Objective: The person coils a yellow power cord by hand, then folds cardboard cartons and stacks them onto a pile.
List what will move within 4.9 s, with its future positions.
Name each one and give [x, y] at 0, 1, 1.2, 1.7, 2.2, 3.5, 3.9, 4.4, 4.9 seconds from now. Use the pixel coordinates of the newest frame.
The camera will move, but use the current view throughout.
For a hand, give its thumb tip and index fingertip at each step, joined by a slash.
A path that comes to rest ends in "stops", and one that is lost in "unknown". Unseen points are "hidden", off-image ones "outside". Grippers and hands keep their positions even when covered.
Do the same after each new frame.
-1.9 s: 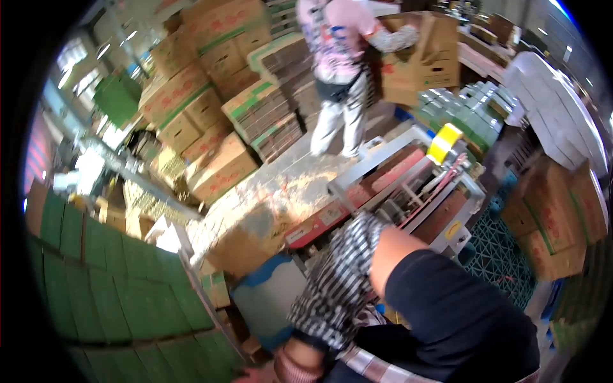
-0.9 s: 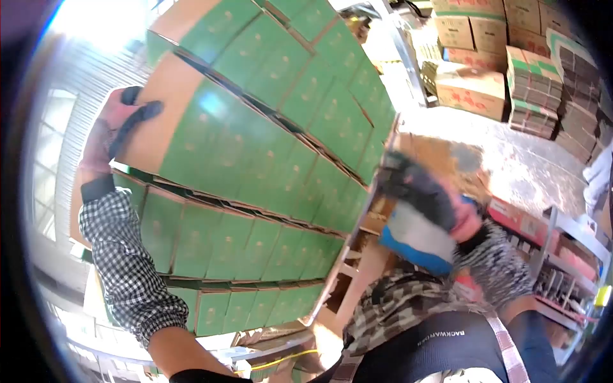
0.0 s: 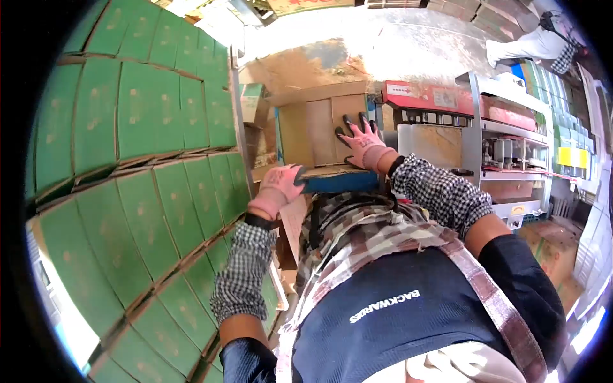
green cardboard carton: [324, 132] [362, 143] [369, 142] [408, 130] [408, 130] hidden hidden hidden hidden
green cardboard carton: [75, 268] [75, 268] [75, 268] [75, 268] [75, 268] [296, 178] [327, 132] [430, 129] [430, 129]
green cardboard carton: [115, 244] [115, 244] [115, 244] [115, 244] [115, 244] [115, 244] [115, 244] [146, 273] [306, 350]
left hand: [306, 191]/[300, 161] [334, 161]/[326, 149] [336, 152]/[337, 143] [297, 158]/[296, 152] [288, 191]/[286, 180] [356, 202]/[328, 166] [304, 150]/[289, 130] [141, 199]/[139, 159] [226, 381]/[168, 341]
right hand: [350, 156]/[343, 134] [348, 170]/[354, 142] [350, 179]/[359, 149] [284, 294]/[265, 272] [305, 312]/[283, 310] [347, 141]/[350, 115] [332, 122]/[332, 101] [372, 163]/[382, 133] [337, 201]/[318, 156]

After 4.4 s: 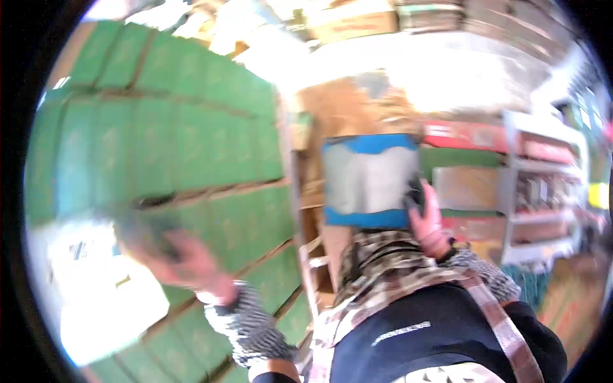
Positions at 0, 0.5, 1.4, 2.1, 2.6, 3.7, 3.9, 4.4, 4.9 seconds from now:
green cardboard carton: [195, 287] [282, 338] [450, 174] [525, 207] hidden hidden hidden hidden hidden
green cardboard carton: hidden hidden hidden [280, 281] [362, 177] [487, 179] [487, 179] hidden hidden
green cardboard carton: [232, 230] [232, 230] [232, 230] [232, 230] [232, 230] [327, 216] [370, 182] [432, 175] [472, 188]
green cardboard carton: [244, 230] [244, 230] [244, 230] [244, 230] [244, 230] [244, 230] [244, 230] [244, 230] [231, 238]
left hand: [197, 233]/[195, 201] [244, 366]/[216, 339] [404, 207]/[402, 185] [282, 302]/[260, 280] [341, 186]/[329, 170] [369, 242]/[348, 210] [357, 234]/[354, 207] [400, 200]/[390, 181] [241, 242]/[230, 239]
right hand: [404, 209]/[415, 181] [357, 254]/[346, 213] [393, 220]/[400, 188] [363, 218]/[348, 200] [361, 161]/[363, 135] [374, 201]/[378, 176] [399, 199]/[396, 172] [392, 212]/[401, 185] [363, 222]/[360, 202]

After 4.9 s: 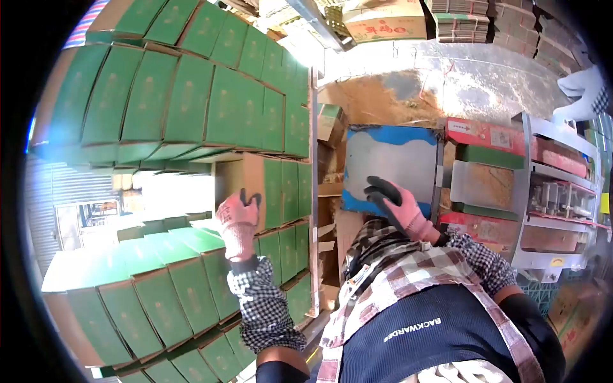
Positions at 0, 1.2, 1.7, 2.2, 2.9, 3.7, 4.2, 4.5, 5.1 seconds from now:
green cardboard carton: [249, 191] [463, 159] [493, 168] hidden hidden hidden hidden hidden hidden
green cardboard carton: [289, 191] [289, 191] [346, 187] [386, 164] [479, 174] hidden hidden hidden hidden
green cardboard carton: [305, 191] [305, 191] [305, 191] [305, 191] [285, 183] [434, 169] hidden hidden hidden
left hand: [258, 198]/[247, 196] [312, 170]/[299, 161] [378, 199]/[367, 176] [374, 179]/[363, 165] [302, 182]/[293, 181] [402, 191]/[394, 172] [58, 210]/[52, 208] unknown
right hand: [379, 199]/[378, 179] [410, 194]/[422, 168] [394, 181]/[405, 162] [398, 166]/[406, 140] [393, 186]/[393, 173] [407, 190]/[417, 166] [241, 102]/[239, 79] [85, 92]/[95, 90] unknown

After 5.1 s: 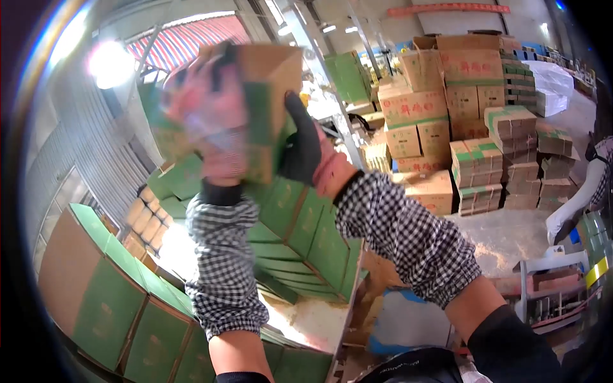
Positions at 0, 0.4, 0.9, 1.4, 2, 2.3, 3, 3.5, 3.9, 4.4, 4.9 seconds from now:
green cardboard carton: [235, 110] [405, 227] [420, 304] [477, 273] hidden hidden hidden hidden hidden hidden hidden
green cardboard carton: [261, 182] [261, 182] [261, 182] [261, 182] [400, 238] [409, 318] [492, 322] hidden hidden hidden hidden
green cardboard carton: hidden hidden hidden hidden hidden hidden [581, 254] [581, 254] [584, 261] [569, 229] [393, 263]
left hand: [229, 67]/[214, 62] [346, 256]/[349, 247] [398, 321]/[393, 311] [213, 188]/[216, 176] [363, 279]/[348, 261] [383, 330]/[372, 318] [450, 323]/[451, 323] [504, 283]/[502, 282] [582, 246]/[577, 254] [557, 219]/[555, 218] [409, 278]/[412, 279]
right hand: [296, 106]/[274, 112] [443, 247]/[440, 238] [427, 316]/[431, 300] [373, 220]/[374, 207] [432, 255]/[429, 247] [437, 284]/[446, 270] [526, 366]/[535, 359] unknown

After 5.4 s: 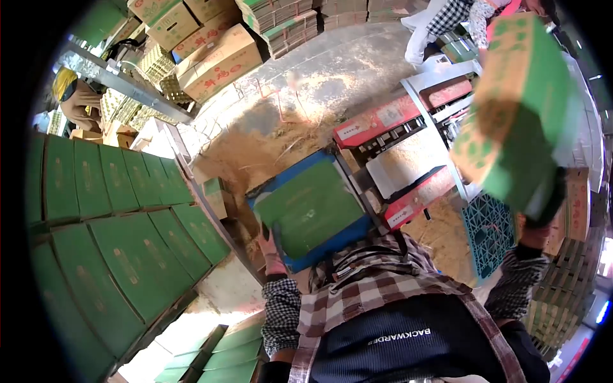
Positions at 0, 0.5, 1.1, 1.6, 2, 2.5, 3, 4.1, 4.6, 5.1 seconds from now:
green cardboard carton: [517, 115] [460, 136] [444, 159] [337, 229] [324, 205] [420, 155] [420, 155] hidden hidden hidden
green cardboard carton: [308, 208] [344, 181] [358, 169] [422, 143] [422, 143] hidden hidden hidden hidden hidden
left hand: [271, 227]/[265, 219] [316, 167]/[306, 159] [343, 182]/[348, 174] [275, 231]/[265, 219] [279, 230]/[267, 221] [354, 193]/[356, 184] [338, 216]/[331, 208] [322, 237]/[272, 229] [241, 176]/[196, 160] unknown
right hand: [553, 187]/[553, 171] [494, 170]/[486, 164] [465, 185]/[455, 177] [348, 209]/[343, 166] [331, 234]/[317, 221] [376, 242]/[367, 215] [357, 272]/[347, 257] [301, 217]/[270, 220] [320, 195]/[303, 165] [318, 114]/[308, 109]

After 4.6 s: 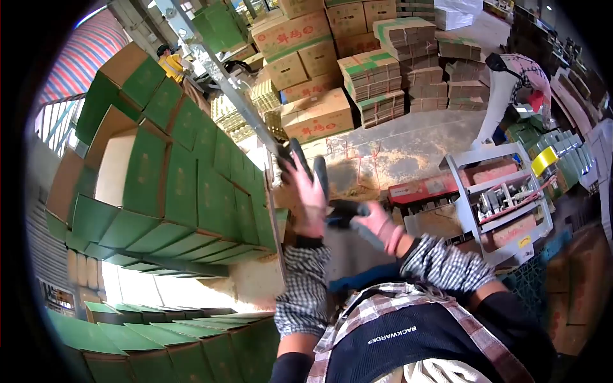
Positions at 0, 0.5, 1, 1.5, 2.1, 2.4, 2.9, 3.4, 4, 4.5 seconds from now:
green cardboard carton: [132, 172] [132, 172] [132, 172] [114, 176] [325, 215] [339, 236] [401, 195] hidden hidden hidden
green cardboard carton: [180, 185] [180, 185] [180, 185] [180, 185] [180, 185] [180, 185] [180, 185] [278, 168] [388, 224] [405, 193]
green cardboard carton: [211, 196] [211, 196] [211, 196] [211, 196] [211, 196] [211, 196] [211, 196] [211, 196] [211, 196] [189, 192]
left hand: [314, 168]/[294, 151] [169, 237]/[152, 225] [181, 240]/[170, 225] [87, 177]/[80, 176] [308, 252]/[294, 243] [327, 261]/[313, 251] [150, 225]/[136, 219] [278, 230]/[242, 215] [365, 253]/[352, 244] [185, 217]/[183, 204]
right hand: [354, 201]/[351, 183] [369, 159]/[365, 156] [346, 148]/[350, 145] [174, 169]/[175, 160] [374, 203]/[367, 204] [348, 233]/[348, 211] [294, 197]/[292, 182] [346, 181]/[333, 170] [378, 252]/[380, 230] [242, 196]/[239, 182]

